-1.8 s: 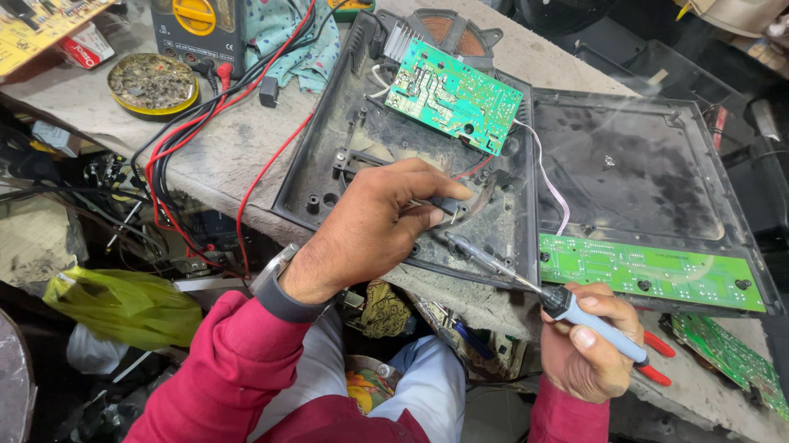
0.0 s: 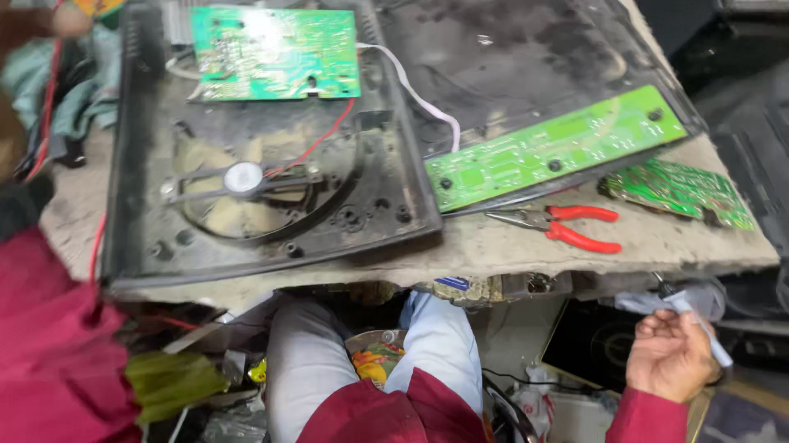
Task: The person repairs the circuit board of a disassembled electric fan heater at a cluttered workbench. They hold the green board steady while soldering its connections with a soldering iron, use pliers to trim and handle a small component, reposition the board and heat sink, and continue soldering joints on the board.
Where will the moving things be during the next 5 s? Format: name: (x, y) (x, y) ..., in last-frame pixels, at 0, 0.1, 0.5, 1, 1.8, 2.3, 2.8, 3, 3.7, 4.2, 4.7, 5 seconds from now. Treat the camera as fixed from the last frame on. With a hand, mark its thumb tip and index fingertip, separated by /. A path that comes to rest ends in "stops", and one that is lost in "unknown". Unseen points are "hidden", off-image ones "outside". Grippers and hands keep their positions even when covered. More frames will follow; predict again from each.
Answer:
soldering iron with light blue handle: (685, 315) (671, 309) hidden hidden hidden hidden hidden hidden hidden hidden hidden hidden
green circuit board with heat sink: (274, 53) (274, 53) (274, 53) (274, 53) (274, 53) (274, 53) (263, 48) (254, 25) outside stops
black box capacitor: hidden hidden outside outside outside outside (177, 12) (187, 39) outside outside outside outside
right hand: (696, 313)/(687, 313) (665, 299)/(656, 294) (605, 203)/(597, 199) (534, 75)/(533, 70) (374, 53)/(391, 31) (311, 82)/outside (296, 107)/outside (292, 85)/outside (291, 49)/outside (290, 50)/outside stops

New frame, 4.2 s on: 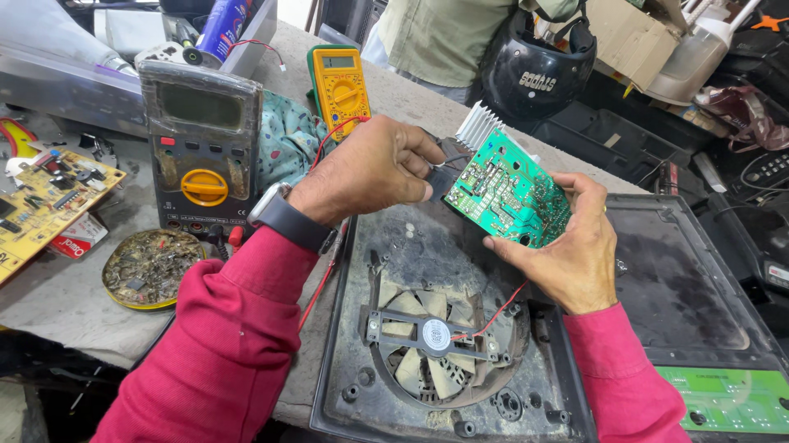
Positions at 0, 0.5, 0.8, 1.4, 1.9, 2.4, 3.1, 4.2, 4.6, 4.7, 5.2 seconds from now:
green circuit board with heat sink: (507, 190) (510, 187) (509, 188) (472, 229) (477, 261) (488, 307) (489, 306) (525, 339) (519, 344) (520, 347) (522, 353)
black box capacitor: (439, 180) (442, 160) (439, 170) (419, 157) (447, 196) (437, 145) (477, 183) (430, 173) (437, 169) (427, 145) (287, 219)
round copper induction coil: (462, 167) (462, 167) (462, 167) (462, 167) (473, 197) (456, 218) (479, 221) (448, 232) (444, 224) (449, 203) (345, 235)
left hand: (430, 195)/(440, 164) (440, 178)/(445, 149) (439, 183)/(445, 154) (418, 165)/(430, 141) (437, 200)/(466, 185) (435, 157)/(455, 128) (460, 198)/(480, 169) (426, 186)/(437, 166) (440, 175)/(443, 142) (430, 156)/(425, 117) (293, 233)/(262, 194)
right hand: (491, 240)/(565, 176) (494, 238)/(569, 175) (493, 239)/(569, 175) (477, 275)/(519, 184) (494, 282)/(505, 226) (510, 340)/(517, 302) (528, 269)/(536, 265) (542, 380)/(514, 338) (508, 393)/(501, 344) (501, 398)/(500, 346) (495, 407)/(497, 347)

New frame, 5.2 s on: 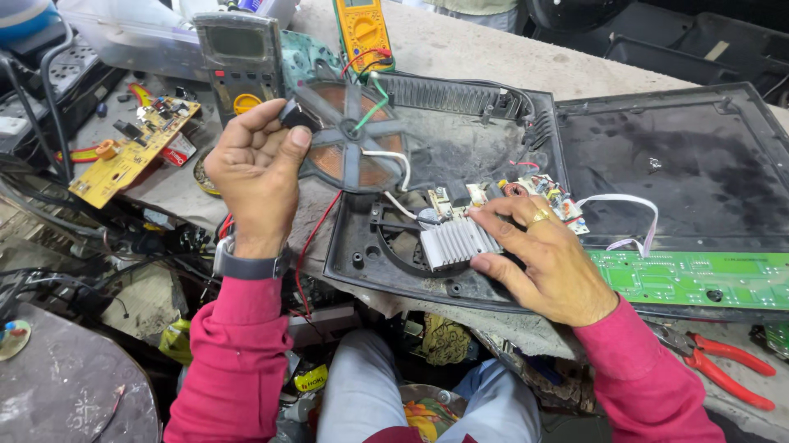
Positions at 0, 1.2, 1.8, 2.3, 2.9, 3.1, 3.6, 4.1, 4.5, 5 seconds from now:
green circuit board with heat sink: (496, 215) (503, 228) (510, 235) (510, 233) (513, 235) (513, 235) (515, 234) stops
black box capacitor: (300, 118) (429, 224) (439, 228) (442, 227) (435, 227) (434, 227) (437, 225) (439, 225) (434, 222) (433, 229)
round copper induction coil: (349, 133) (362, 161) stops
left hand: (304, 128)/(279, 99) (408, 243)/(417, 217) (429, 260)/(428, 239) (444, 248)/(436, 229) (429, 250)/(427, 236) (426, 249)/(426, 236) (429, 257)/(436, 236) (426, 264)/(439, 232) (437, 252)/(439, 226) (401, 231)/(438, 202)
right hand: (478, 267)/(475, 213) (492, 302)/(492, 245) (488, 306)/(489, 247) (484, 308)/(484, 247) (483, 309)/(485, 250) (483, 309)/(485, 252) (487, 309)/(485, 250) (488, 308)/(485, 252) (488, 307)/(485, 251) (487, 305)/(485, 242)

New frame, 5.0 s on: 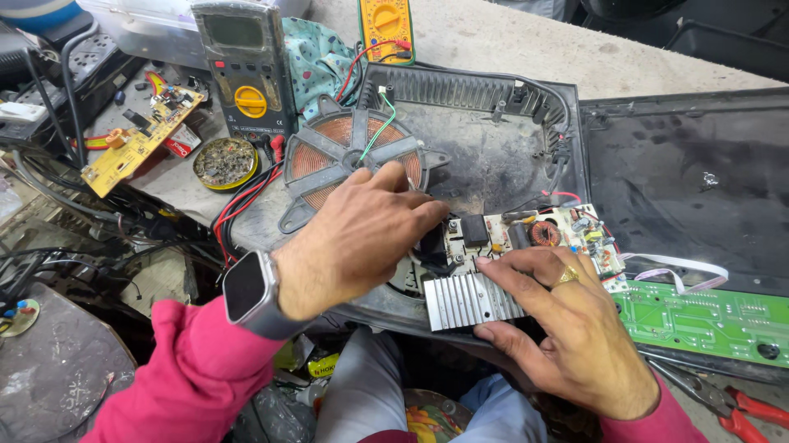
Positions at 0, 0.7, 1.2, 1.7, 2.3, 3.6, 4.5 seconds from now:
green circuit board with heat sink: (518, 250) (519, 252) (516, 253) (518, 252) (520, 253) (516, 254) (507, 187)
black box capacitor: (430, 242) (430, 242) (430, 242) (431, 238) (439, 245) hidden (444, 195)
left hand: (395, 241)/(438, 212) (416, 207)/(433, 187) (433, 270)/(420, 195) (438, 265)/(424, 199) (440, 264)/(436, 240) (433, 269)/(430, 249) (438, 209)/(432, 196)
right hand: (483, 332)/(483, 263) (470, 343)/(462, 269) (469, 344)/(462, 269) (469, 344)/(464, 269) (469, 343)/(464, 271) (491, 329)/(506, 280) (494, 126)/(508, 120)

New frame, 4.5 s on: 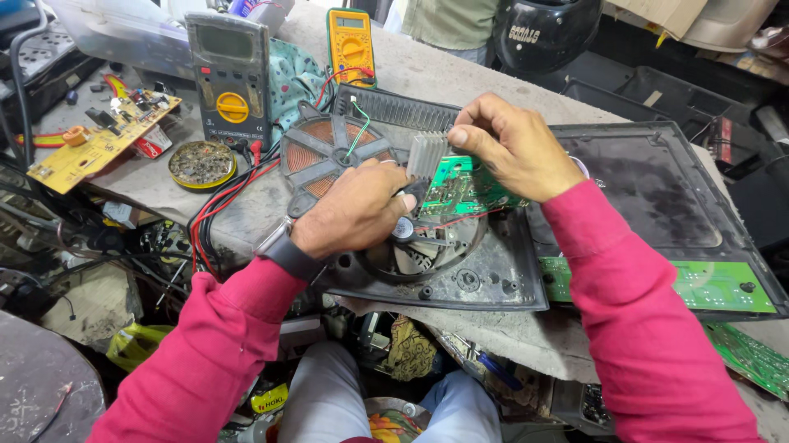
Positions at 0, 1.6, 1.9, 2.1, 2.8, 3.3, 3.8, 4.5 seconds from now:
soldering iron with light blue handle: hidden hidden outside outside (536, 343) (244, 103) (246, 113) (563, 250)
green circuit board with heat sink: (466, 185) (486, 183) (436, 179) (433, 178) (487, 176) (492, 156) (487, 165) (483, 176)
black box capacitor: (415, 193) (414, 203) (370, 210) (368, 208) (428, 191) hidden hidden (422, 192)
left hand: (411, 204)/(405, 194) (409, 206)/(413, 202) (370, 210)/(383, 206) (373, 209)/(385, 208) (427, 199)/(419, 188) (418, 202)/(430, 185) (422, 206)/(406, 203) (418, 202)/(411, 204)

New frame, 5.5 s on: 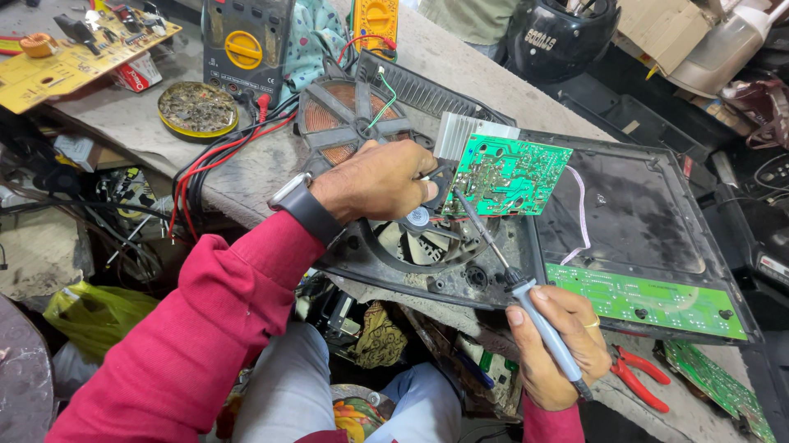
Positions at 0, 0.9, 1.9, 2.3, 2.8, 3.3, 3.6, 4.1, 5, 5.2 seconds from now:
soldering iron with light blue handle: (520, 285) (527, 281) (527, 280) (534, 275) (531, 278) (532, 275) (540, 266) (557, 249) (555, 235) (555, 234)
left hand: (431, 194)/(423, 185) (432, 195)/(415, 188) (432, 196)/(416, 188) (432, 195)/(418, 187) (435, 198)/(429, 184) (437, 195)/(420, 184) (436, 196)/(421, 183) (435, 196)/(428, 181) (432, 190)/(425, 157) (440, 189)/(424, 158)
right hand: (512, 308)/(533, 294) (527, 306)/(546, 287) (526, 307)/(550, 287) (537, 303)/(558, 280) (531, 307)/(552, 288) (533, 303)/(555, 281) (548, 294)/(564, 272) (582, 271)/(576, 249) (586, 253)/(574, 234) (584, 253)/(572, 234)

